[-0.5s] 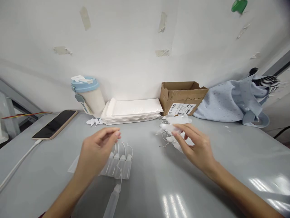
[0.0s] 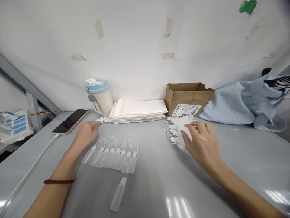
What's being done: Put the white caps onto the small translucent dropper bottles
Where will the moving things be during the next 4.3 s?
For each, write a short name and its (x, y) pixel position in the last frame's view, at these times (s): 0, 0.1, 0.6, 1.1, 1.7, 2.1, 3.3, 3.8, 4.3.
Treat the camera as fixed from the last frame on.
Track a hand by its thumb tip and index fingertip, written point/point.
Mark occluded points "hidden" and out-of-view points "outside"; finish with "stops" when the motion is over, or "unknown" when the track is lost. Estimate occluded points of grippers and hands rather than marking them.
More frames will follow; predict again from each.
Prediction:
translucent dropper bottle: (184, 131) (185, 133) (195, 139) stops
translucent dropper bottle: (118, 196) (118, 196) (118, 196) (120, 197) (140, 214) (158, 164) (158, 165) (160, 164) (160, 161)
white needle-tip cap: (99, 120) (99, 120) (99, 120) (97, 121) (95, 123) (101, 122) (154, 145) stops
left hand: (103, 124)/(102, 121) (105, 125)/(104, 120) (103, 126)/(102, 121) (104, 124)/(102, 120) (98, 124)/(96, 120) (101, 125)/(100, 121) (154, 147)/(156, 154) (156, 150)/(156, 156) (156, 150)/(157, 156)
right hand: (183, 130)/(183, 128) (176, 137)/(175, 134) (116, 209)/(126, 181) outside/(121, 191) outside/(132, 200) (158, 174)/(153, 156) (163, 175)/(155, 160) (164, 172)/(157, 156) (163, 171)/(158, 155)

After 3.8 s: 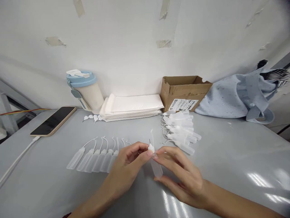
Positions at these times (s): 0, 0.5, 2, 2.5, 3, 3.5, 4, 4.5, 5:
translucent dropper bottle: (157, 165) (157, 161) (159, 164) (158, 167) (160, 161) (162, 157) (162, 159) (164, 161) (163, 159)
white needle-tip cap: (151, 148) (151, 148) (148, 157) (148, 165) (149, 159) (150, 155) (152, 159) stops
left hand: (152, 150)/(153, 157) (152, 151)/(153, 157) (152, 161)/(155, 152) (152, 153)/(151, 165) (152, 157)/(153, 167) (151, 153)/(154, 158) (153, 157)/(150, 172) (153, 161)/(147, 180) (151, 163)/(157, 162)
right hand: (162, 174)/(154, 158) (161, 172)/(155, 156) (158, 171)/(150, 170) (159, 172)/(153, 171) (160, 164)/(158, 174) (163, 162)/(154, 157) (171, 164)/(159, 154) (166, 163)/(159, 163) (164, 156)/(163, 169)

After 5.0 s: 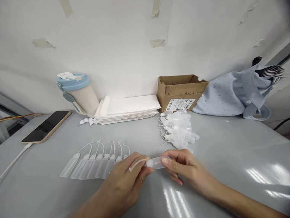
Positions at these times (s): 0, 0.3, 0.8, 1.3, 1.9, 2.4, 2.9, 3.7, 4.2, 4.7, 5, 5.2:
translucent dropper bottle: (159, 163) (173, 128) (180, 126) hidden hidden hidden hidden hidden hidden hidden hidden hidden
translucent dropper bottle: hidden (123, 170) (123, 170) (123, 170) (125, 169) (151, 162) (147, 179) (147, 169) (150, 170) (150, 167) (151, 168) (151, 170)
white needle-tip cap: (150, 163) (163, 125) hidden hidden hidden hidden hidden hidden hidden hidden hidden hidden
white needle-tip cap: (82, 122) (82, 122) (82, 122) (80, 126) (79, 129) (128, 158) (138, 163) (136, 164) (137, 165) (137, 163) (138, 165) (138, 167)
left hand: (147, 168)/(153, 167) (117, 137)/(118, 133) (85, 124)/(84, 119) (87, 125)/(86, 121) (86, 127)/(84, 122) (134, 156)/(131, 156) (140, 157)/(144, 169) (138, 160)/(138, 170) (140, 167)/(144, 167) (140, 163)/(142, 164) (141, 169)/(144, 169) (141, 170)/(145, 168)
right hand: (160, 159)/(160, 173) (176, 133)/(172, 126) (178, 125)/(176, 120) (125, 180)/(127, 156) (119, 184)/(122, 161) (148, 176)/(145, 149) (148, 202)/(136, 160) (156, 179)/(143, 165) (150, 172)/(144, 172) (158, 175)/(149, 163) (153, 172)/(145, 165) (150, 170)/(142, 169)

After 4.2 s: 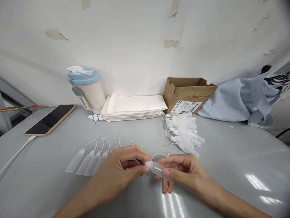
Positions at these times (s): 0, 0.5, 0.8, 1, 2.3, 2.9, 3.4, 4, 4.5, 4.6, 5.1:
translucent dropper bottle: (160, 171) (160, 167) (161, 169) (161, 170) (164, 167) (163, 166) (166, 170) (164, 167) (185, 123) (184, 120) hidden
white needle-tip cap: (149, 165) (148, 162) (149, 165) (150, 166) (153, 164) (153, 164) (154, 168) (155, 167) (175, 119) (175, 116) hidden
white needle-tip cap: (91, 117) (91, 117) (91, 117) (91, 117) (91, 117) (91, 117) (91, 117) (91, 117) (91, 117) (90, 118) (87, 122)
left hand: (150, 167)/(155, 167) (150, 162)/(152, 164) (151, 169)/(155, 169) (152, 170)/(156, 168) (156, 162)/(156, 170) (157, 162)/(156, 170) (157, 164)/(156, 175) (154, 170)/(154, 174) (119, 128)/(117, 122) (102, 120)/(101, 116) (96, 120)/(95, 114)
right hand: (161, 173)/(154, 172) (168, 176)/(161, 164) (164, 173)/(155, 166) (162, 170)/(152, 169) (168, 172)/(160, 163) (172, 174)/(164, 166) (173, 179)/(167, 168) (166, 157)/(173, 176) (186, 127)/(182, 120) (188, 122)/(183, 114) (162, 149)/(156, 142)

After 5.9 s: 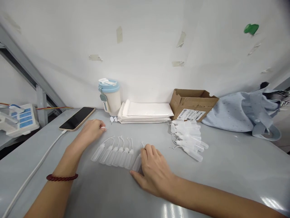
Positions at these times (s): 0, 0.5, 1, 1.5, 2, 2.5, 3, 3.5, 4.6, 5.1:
translucent dropper bottle: (137, 163) (161, 160) (164, 159) (165, 158) (162, 161) (163, 159) (162, 155) (163, 153) (167, 155) (169, 150)
white needle-tip cap: (103, 128) (152, 142) (156, 147) (154, 144) (157, 146) (157, 146) (156, 143) (156, 145) (160, 148) (162, 147)
left hand: (107, 128)/(106, 128) (154, 139)/(155, 141) (157, 145)/(158, 146) (156, 145)/(157, 145) (157, 145)/(157, 148) (157, 146)/(157, 148) (154, 143)/(155, 144) (154, 143)/(155, 145) (157, 148)/(159, 155) (162, 151)/(164, 153)
right hand: (133, 173)/(140, 161) (161, 170)/(157, 150) (164, 171)/(161, 145) (165, 171)/(161, 144) (164, 172)/(159, 146) (169, 171)/(161, 148) (166, 160)/(160, 169) (170, 166)/(164, 149) (173, 164)/(169, 150) (172, 150)/(169, 159)

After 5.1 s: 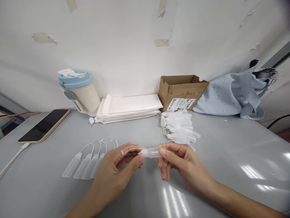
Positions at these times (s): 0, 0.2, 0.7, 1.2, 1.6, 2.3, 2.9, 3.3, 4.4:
translucent dropper bottle: (155, 153) (155, 155) (155, 153) (186, 120) hidden hidden hidden hidden hidden
translucent dropper bottle: hidden hidden (112, 166) (112, 166) (112, 166) (112, 168) (146, 163) (148, 168) (140, 165)
white needle-tip cap: (145, 153) (143, 155) (146, 155) (177, 114) hidden hidden hidden hidden hidden
white needle-tip cap: (92, 121) (92, 121) (92, 121) (92, 121) (92, 121) (86, 122) (89, 124) (137, 156) (131, 161)
left hand: (146, 155)/(150, 156) (145, 154)/(148, 161) (143, 160)/(149, 156) (83, 123)/(89, 120) (93, 126)/(93, 119) (94, 126)/(92, 123) (96, 126)/(95, 123) (142, 154)/(146, 154) (137, 158)/(137, 161)
right hand: (160, 152)/(157, 162) (159, 160)/(152, 151) (157, 147)/(161, 162) (184, 118)/(182, 114) (155, 147)/(150, 141) (107, 184)/(114, 156) (147, 170)/(141, 151) (153, 174)/(140, 155) (165, 186)/(144, 172)

